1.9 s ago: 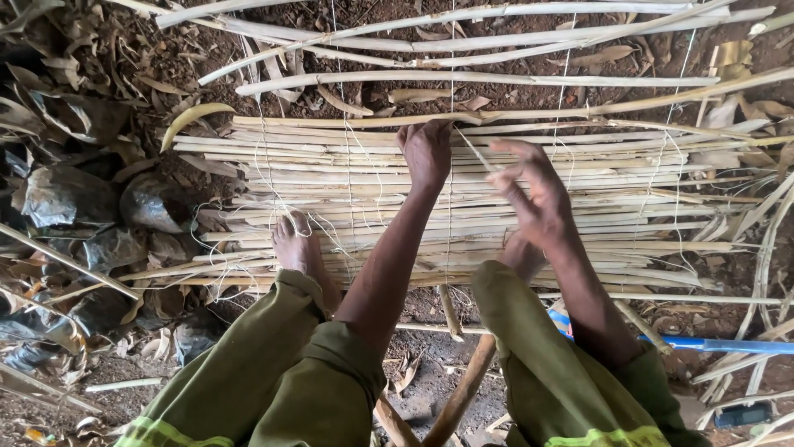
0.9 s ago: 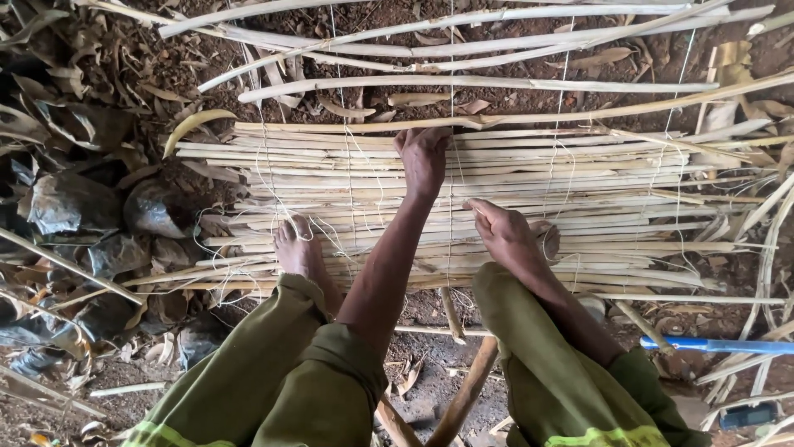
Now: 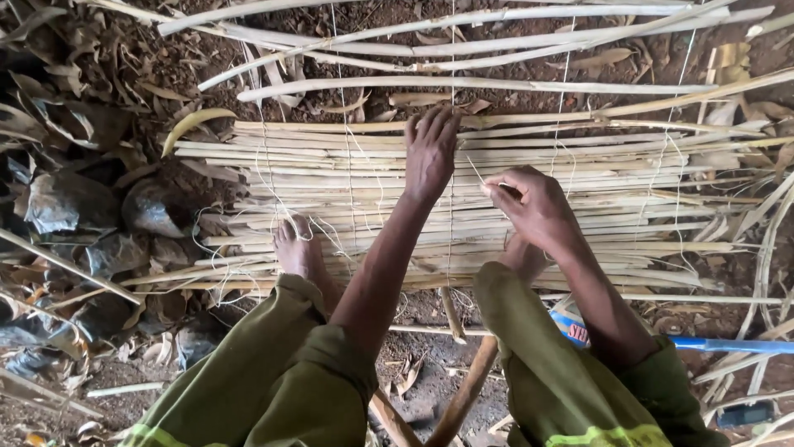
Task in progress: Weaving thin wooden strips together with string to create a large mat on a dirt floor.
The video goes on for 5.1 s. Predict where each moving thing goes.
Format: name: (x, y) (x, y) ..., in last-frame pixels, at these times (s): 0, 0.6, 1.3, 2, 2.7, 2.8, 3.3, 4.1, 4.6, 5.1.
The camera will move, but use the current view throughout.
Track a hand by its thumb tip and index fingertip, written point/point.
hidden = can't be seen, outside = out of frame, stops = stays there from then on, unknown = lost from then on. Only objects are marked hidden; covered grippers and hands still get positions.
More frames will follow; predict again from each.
long yellowish wooden strip: (595, 114) (596, 123) (594, 126) (596, 128) (592, 130) (592, 126) (592, 126) (592, 125) (592, 123) (599, 122)
white binding string: (475, 171) (493, 159) (469, 131) (455, 116) (454, 120) (452, 120) (465, 142) (462, 163) (465, 168) (473, 190)
left hand: (454, 138)/(458, 117) (452, 136)/(453, 137) (450, 135)/(449, 137) (454, 132)/(450, 132) (454, 135)/(449, 133) (453, 134)/(449, 133) (451, 131)/(448, 133) (455, 137)/(453, 133) stops
right hand: (490, 193)/(488, 185) (527, 185)/(525, 177) (484, 134)/(480, 123) (454, 117)/(453, 115) (465, 118)/(463, 119) (467, 121)/(466, 120) (499, 133)/(489, 134) (472, 186)/(466, 182) (471, 197)/(467, 194) (476, 224)/(472, 220)

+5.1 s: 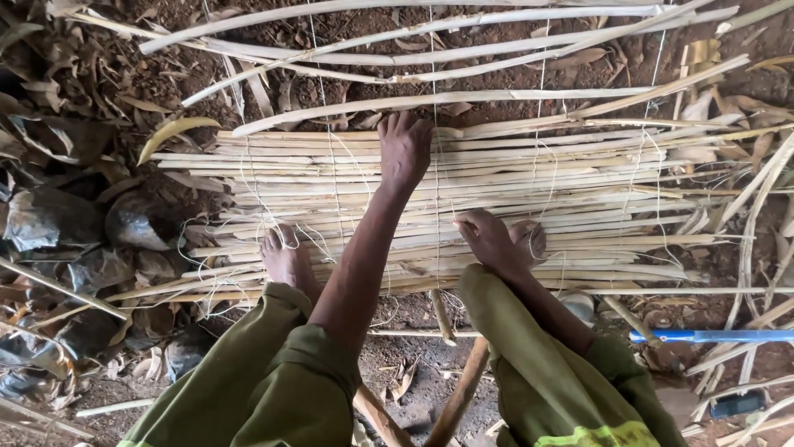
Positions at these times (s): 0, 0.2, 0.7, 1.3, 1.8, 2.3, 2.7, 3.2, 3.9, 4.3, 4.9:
long yellowish wooden strip: (573, 115) (574, 116) (596, 112) (582, 100) (583, 104) (584, 105) (585, 102) (582, 100) (585, 99) (583, 102) (576, 102)
white binding string: (447, 186) (471, 197) (511, 185) stops
white binding string: (553, 170) (553, 170) (546, 175) (550, 212) (550, 223) (551, 143) (555, 109) (539, 130) (539, 127) (550, 127) (562, 225)
left hand: (435, 133)/(434, 129) (466, 131)/(468, 125) (503, 131)/(497, 124) (501, 125)/(499, 117) (526, 142)/(528, 139) (539, 143)/(533, 141) (526, 132)/(530, 148) (528, 134)/(533, 141) (531, 138)/(539, 134) (528, 140)/(534, 143) (530, 140)/(528, 138)
right hand: (459, 222)/(455, 218) (470, 229)/(470, 225) (545, 162)/(554, 155) (561, 132)/(560, 133) (560, 139)/(557, 140) (558, 142)/(547, 143) (580, 127)/(572, 116) (560, 126)/(547, 119) (534, 120)/(554, 120) (551, 128)/(558, 131) (595, 311)/(582, 298)

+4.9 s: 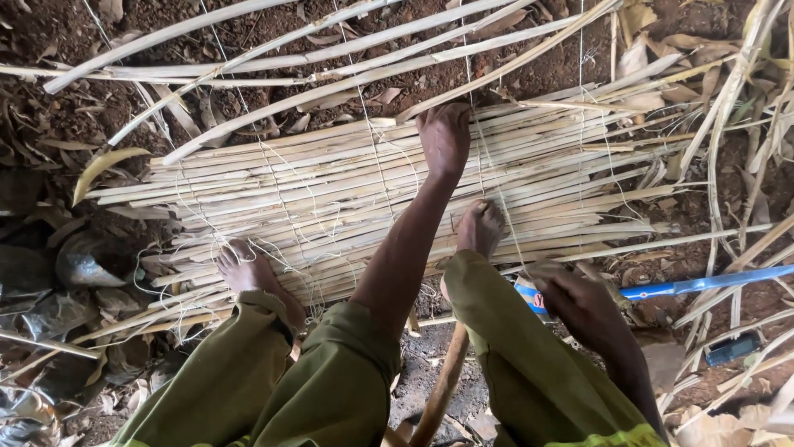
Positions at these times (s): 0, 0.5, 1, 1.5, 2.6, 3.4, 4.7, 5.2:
long yellowish wooden strip: (509, 67) (511, 66) (515, 68) (511, 68) (539, 86) (537, 89) (546, 89) (545, 88)
white binding string: (500, 199) (501, 197) (487, 129) (485, 130) (487, 146) (480, 136) (478, 83) (477, 85)
left hand: (471, 114)/(468, 112) (474, 114)/(477, 109) (475, 113)/(479, 108) (471, 113)/(476, 110) (478, 104)/(483, 100) (475, 114)/(474, 106) (472, 101)/(473, 121) (473, 101)/(474, 121)
right hand: (539, 282)/(529, 270) (554, 328)/(542, 321) (484, 123)/(493, 113) (495, 129)/(488, 122) (494, 155)/(488, 150) (490, 139)/(478, 134) (480, 74)/(479, 79) (476, 84)/(478, 83)

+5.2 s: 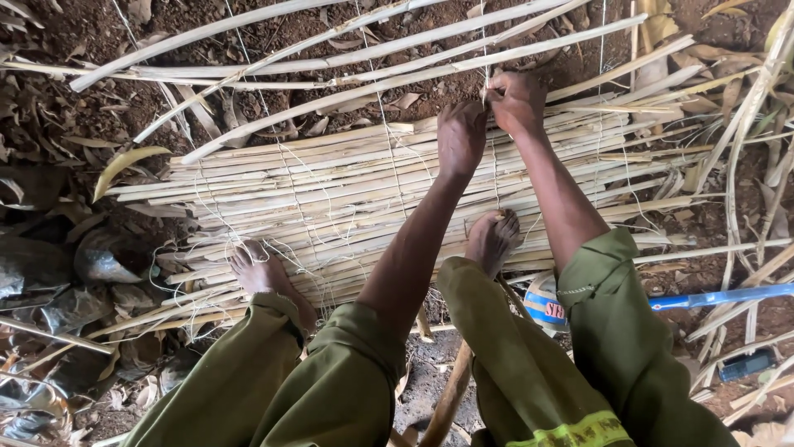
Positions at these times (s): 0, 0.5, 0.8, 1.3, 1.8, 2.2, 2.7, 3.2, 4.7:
long yellowish wooden strip: (555, 94) (555, 93) (550, 96) (546, 96) (547, 96) (545, 95) (545, 96) (545, 94) (578, 84)
white binding string: (486, 91) (489, 88) (503, 85) (523, 195) (526, 199) (502, 223) (492, 146) (491, 141) (517, 188)
white binding string: (627, 154) (627, 154) (627, 154) (627, 154) (627, 154) (627, 154) (627, 154) (627, 154) (600, 130)
left hand: (482, 106)/(483, 126) (481, 106)/(485, 123) (481, 110)/(481, 120) (488, 114)/(485, 109) (481, 112)/(486, 106) (483, 115)/(487, 109) (484, 113)/(488, 109) (478, 111)/(482, 108) (562, 90)/(553, 95)
right hand: (485, 89)/(487, 88) (499, 79)/(501, 83) (538, 90)/(523, 101) (551, 292)/(545, 272) (586, 325)/(566, 318) (531, 210)/(532, 204) (501, 132)/(489, 126) (498, 141)/(491, 131) (609, 87)/(600, 86)

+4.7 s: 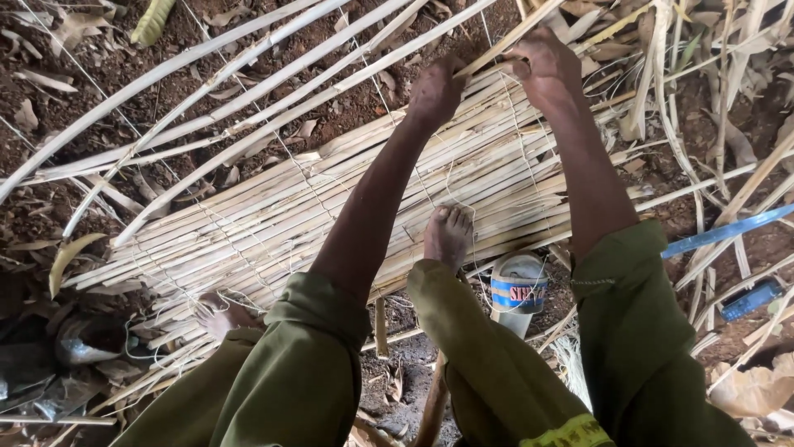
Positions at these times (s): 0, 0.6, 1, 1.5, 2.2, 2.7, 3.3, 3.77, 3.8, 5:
white binding string: (511, 106) (501, 78) (510, 91) (505, 104) (501, 65) (499, 69) (497, 69) (500, 70) (501, 69) (518, 160)
left hand: (468, 71)/(464, 76) (481, 76)/(469, 69) (485, 67)/(482, 65) (488, 70)/(484, 79) (487, 73)/(487, 88) (481, 74)/(476, 84) (491, 69)/(488, 83) (490, 73)/(490, 88) (489, 72)/(489, 87) (446, 79)/(454, 83)
right hand: (509, 59)/(508, 55) (508, 77)/(514, 71) (508, 75)/(513, 78) (515, 104)/(515, 102) (504, 56)/(508, 56) (498, 61)/(506, 60) (523, 59)/(514, 47) (505, 64)/(504, 63) (505, 66)/(504, 64) (546, 242)/(537, 233)

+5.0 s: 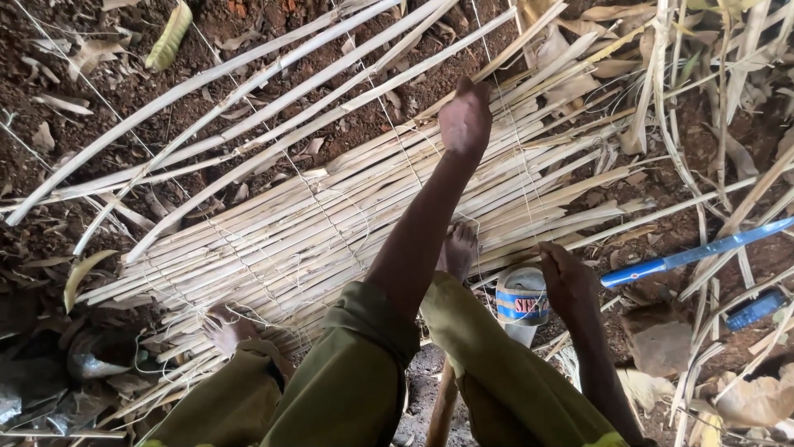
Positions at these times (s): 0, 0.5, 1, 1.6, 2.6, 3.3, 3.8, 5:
long yellowish wooden strip: (488, 70) (488, 72) (491, 75) (491, 77) (497, 76) (500, 81) (502, 88) (498, 81)
white binding string: (519, 174) (524, 170) (514, 160) (511, 118) (529, 100) (483, 46) (490, 56) (538, 169)
left hand: (447, 94)/(455, 99) (492, 85)/(488, 103) (480, 79)/(483, 68) (487, 73)/(487, 62) (491, 76)/(493, 74) (482, 83)/(493, 97) (485, 77)/(493, 92) (487, 79)/(495, 89)
right hand: (546, 256)/(538, 246) (559, 247)/(552, 245) (504, 104)/(522, 95) (511, 82)/(520, 90) (545, 110)/(545, 101) (520, 34)/(512, 39) (495, 68)/(494, 67) (581, 227)/(572, 212)

